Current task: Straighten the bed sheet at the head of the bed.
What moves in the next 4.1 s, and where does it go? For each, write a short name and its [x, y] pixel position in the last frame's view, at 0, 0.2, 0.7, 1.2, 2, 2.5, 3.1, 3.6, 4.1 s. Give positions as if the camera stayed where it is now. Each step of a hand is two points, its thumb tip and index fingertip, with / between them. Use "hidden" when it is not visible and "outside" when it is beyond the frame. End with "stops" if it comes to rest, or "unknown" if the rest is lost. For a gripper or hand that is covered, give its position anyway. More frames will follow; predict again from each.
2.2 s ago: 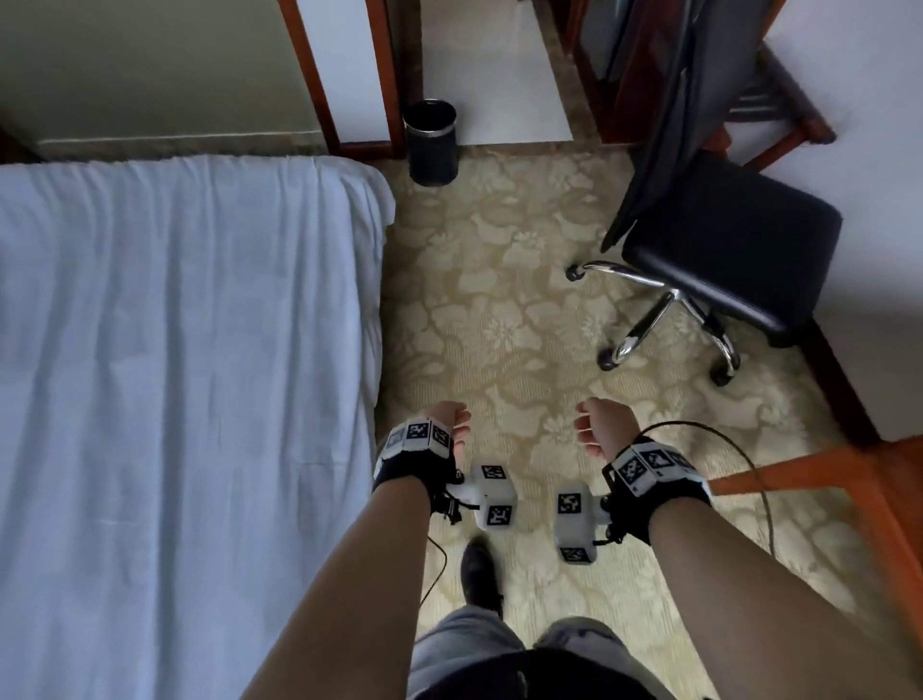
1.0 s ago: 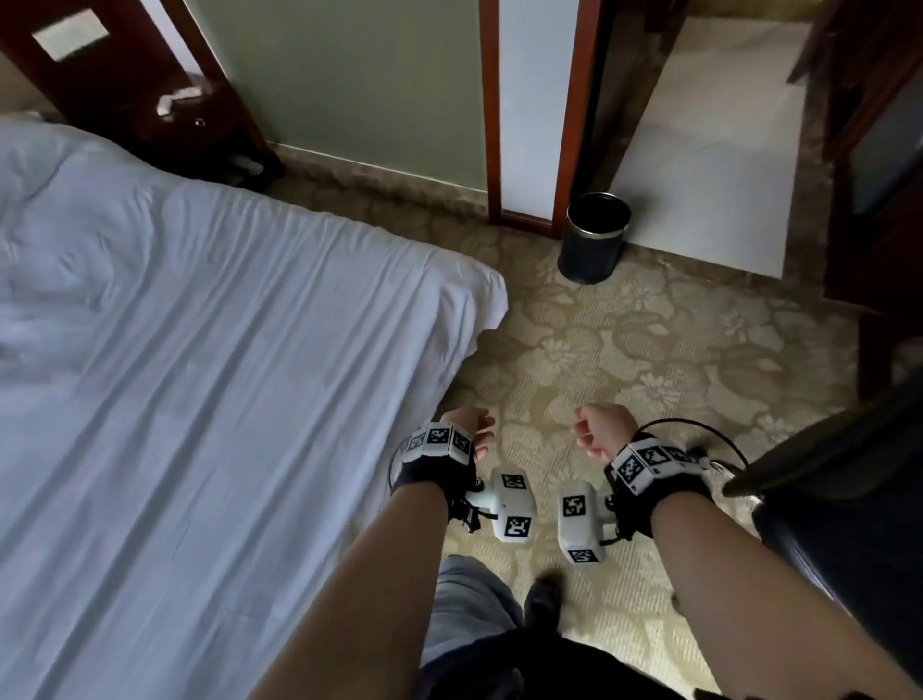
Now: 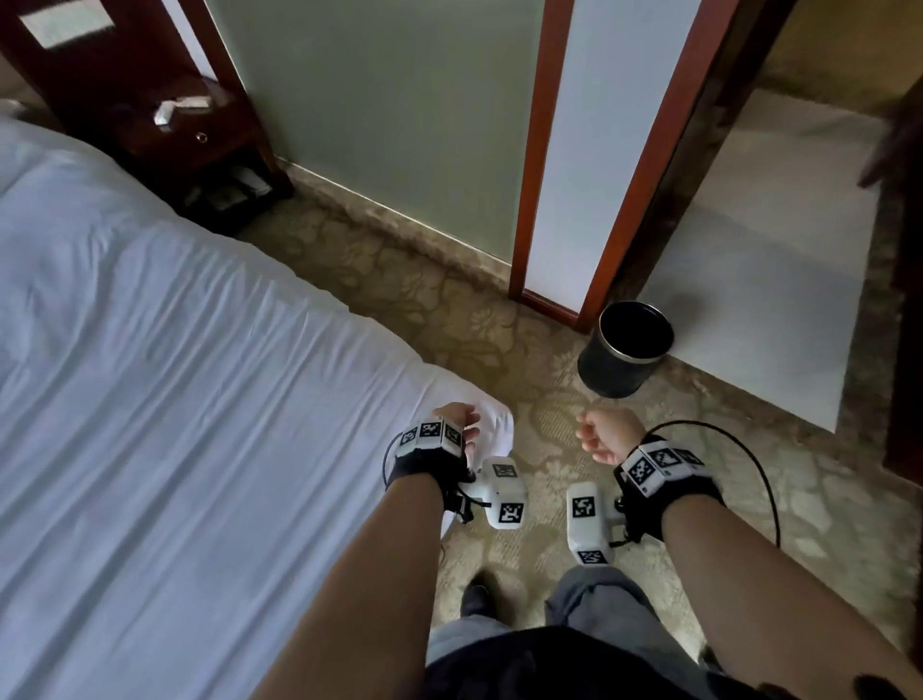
left hand: [471, 408]/[482, 409] [473, 384]/[480, 387] [502, 272]/[512, 269] [474, 247]/[482, 237] [332, 187]/[337, 175] [273, 187]/[277, 174] [222, 136]/[225, 124] [151, 129]/[156, 122] [93, 118]/[102, 125]
right hand: [588, 423]/[580, 425] [583, 391]/[575, 390] [577, 257]/[574, 255] [526, 208]/[526, 205] [368, 147]/[365, 145] [308, 148]/[305, 148] [258, 102]/[251, 99] [180, 85]/[173, 84] [135, 86]/[127, 82]

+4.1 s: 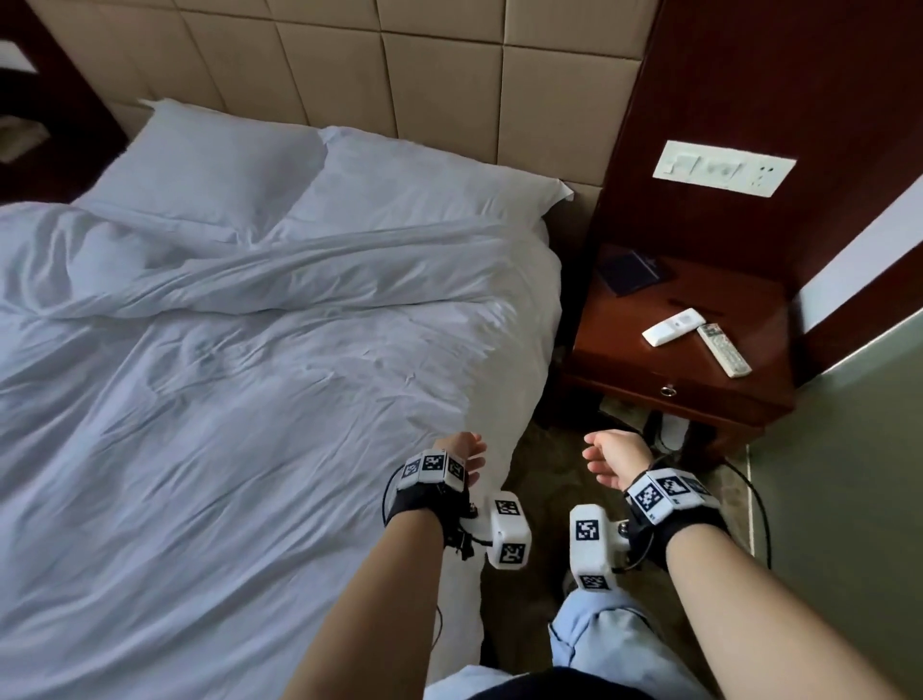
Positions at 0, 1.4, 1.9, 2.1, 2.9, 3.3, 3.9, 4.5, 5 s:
white bed sheet (duvet): [209, 469] [209, 469] [309, 281] [274, 287] [314, 352] [244, 438] [192, 488] [228, 463] [242, 443]
left hand: [473, 439]/[484, 437] [452, 232]/[439, 213] [453, 258]/[454, 260] [443, 252]/[455, 254] [472, 326]/[460, 328] [437, 447]/[431, 443] [376, 450]/[366, 463] [381, 436]/[387, 425] [413, 424]/[410, 452]
right hand: [593, 440]/[583, 440] [540, 213]/[533, 212] [498, 242]/[497, 233] [501, 249]/[472, 241] [542, 343]/[513, 359] [525, 330]/[518, 346] [439, 337]/[439, 324] [433, 308]/[433, 313] [446, 306]/[454, 301]

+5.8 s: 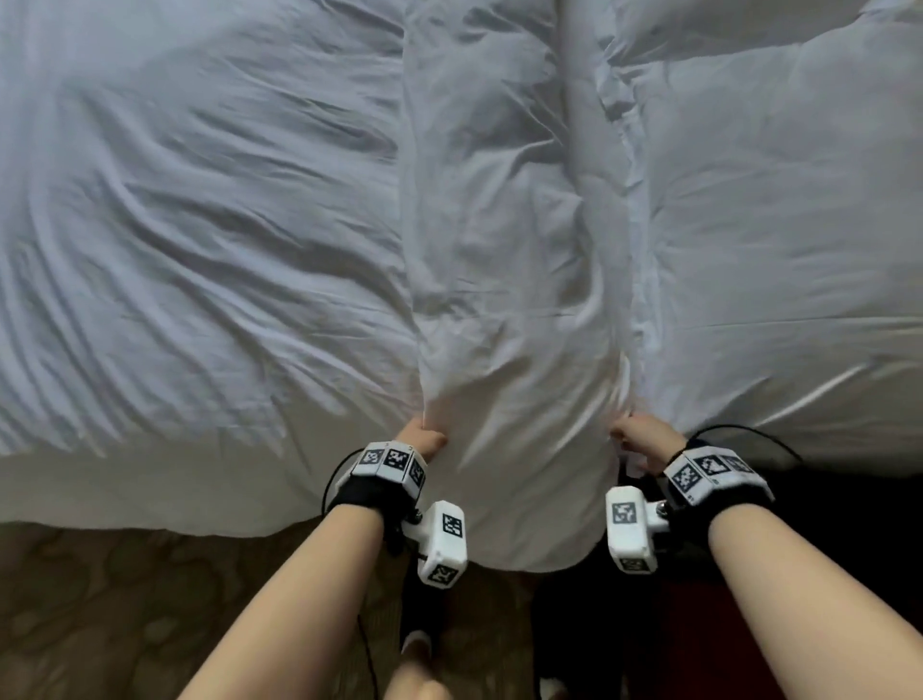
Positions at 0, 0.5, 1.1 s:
white bed sheet (duvet): [281, 195] [277, 219] [307, 299]
left hand: [451, 448]/[447, 437] [394, 467]/[413, 451] [418, 511]/[415, 490]
right hand: [600, 438]/[601, 434] [576, 467]/[577, 467] [544, 510]/[564, 495]

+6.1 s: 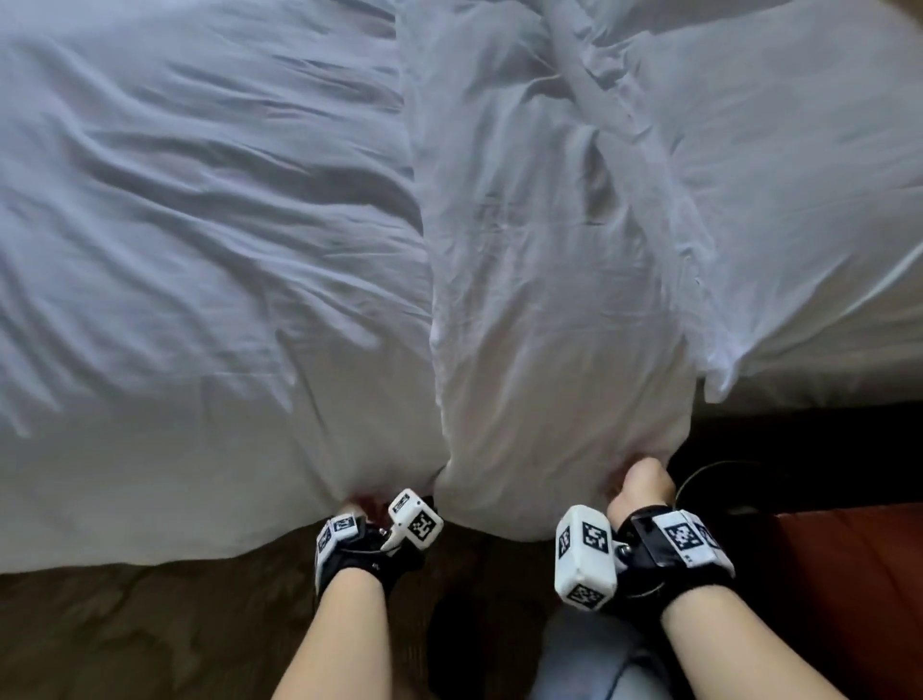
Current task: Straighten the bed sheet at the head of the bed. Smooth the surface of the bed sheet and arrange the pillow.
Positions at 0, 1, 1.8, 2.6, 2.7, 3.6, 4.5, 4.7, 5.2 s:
white bed sheet (duvet): [296, 209] [236, 198] [236, 198] [236, 198] [236, 198] [236, 198] [282, 165] [293, 170] [296, 162]
left hand: [383, 466]/[362, 481] outside outside outside outside outside [297, 105]/[276, 72] [295, 110]/[276, 74] [297, 127]/[276, 89]
right hand: [634, 467]/[621, 457] outside outside outside outside outside [366, 11]/outside [350, 57]/[362, 34] [329, 116]/[348, 96]

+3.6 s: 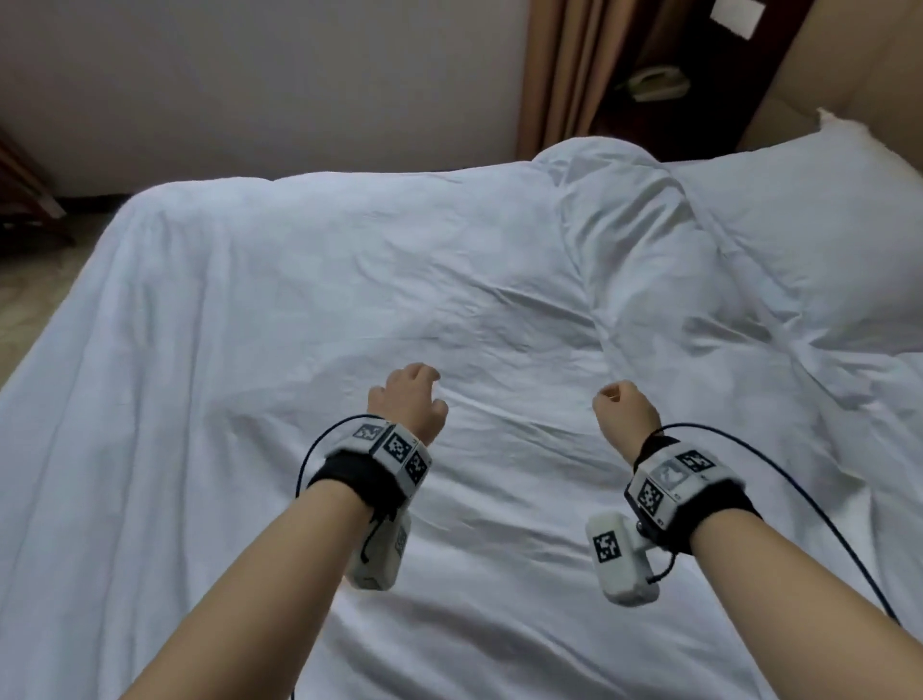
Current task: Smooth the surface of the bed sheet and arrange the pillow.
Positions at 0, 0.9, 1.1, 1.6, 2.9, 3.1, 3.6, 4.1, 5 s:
white bed sheet (duvet): [404, 419] [422, 397] [430, 395] [436, 391] [438, 410] [437, 418] [412, 441] [423, 465] [444, 498]
left hand: [437, 394]/[437, 369] [491, 414]/[459, 368] [488, 418]/[459, 368] [502, 455]/[468, 398] [523, 660]/[494, 561] [525, 697]/[495, 587] outside/[495, 687] outside outside
right hand: [600, 399]/[599, 399] [563, 317]/[567, 291] [543, 357]/[548, 325] [541, 449]/[549, 409] [570, 660]/[613, 594] outside/[626, 634] outside outside outside

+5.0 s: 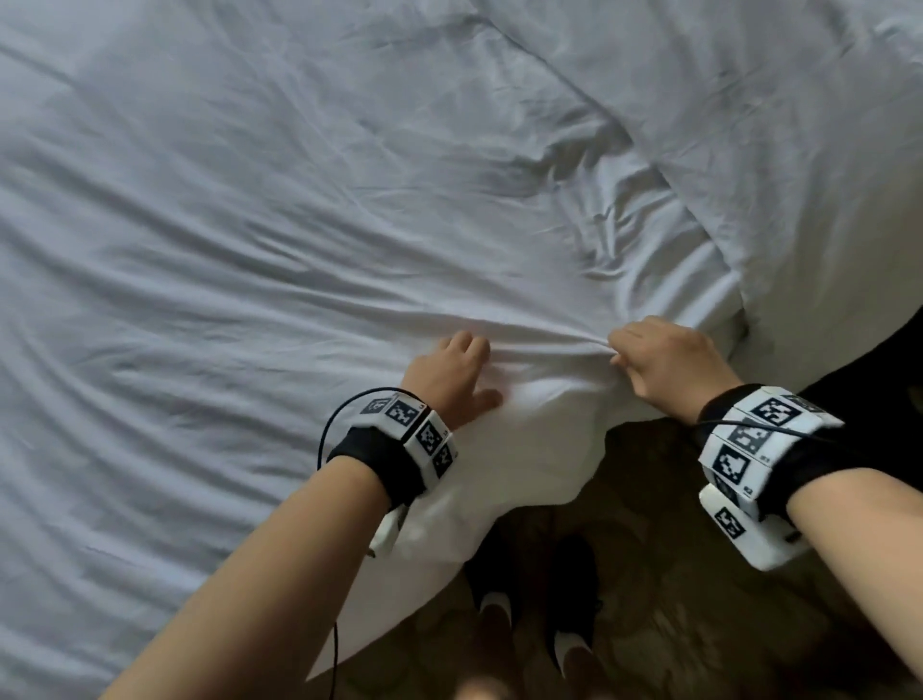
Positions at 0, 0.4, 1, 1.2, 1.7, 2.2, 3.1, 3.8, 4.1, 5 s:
white bed sheet (duvet): [310, 173] [374, 201] [350, 191] [326, 204] [269, 262] [238, 309] [178, 357] outside outside outside
left hand: [499, 385]/[483, 353] [490, 399]/[483, 401] [480, 451]/[487, 429] [425, 515]/[418, 432] [368, 566]/[336, 522] [258, 639]/[282, 609] [133, 667]/[152, 682] outside outside outside
right hand: [623, 364]/[635, 362] [611, 369]/[610, 381] [628, 434]/[631, 440] [582, 390]/[586, 412] [445, 340]/[442, 363] [408, 353]/[402, 377] [253, 420]/[243, 432] outside/[30, 598] outside outside

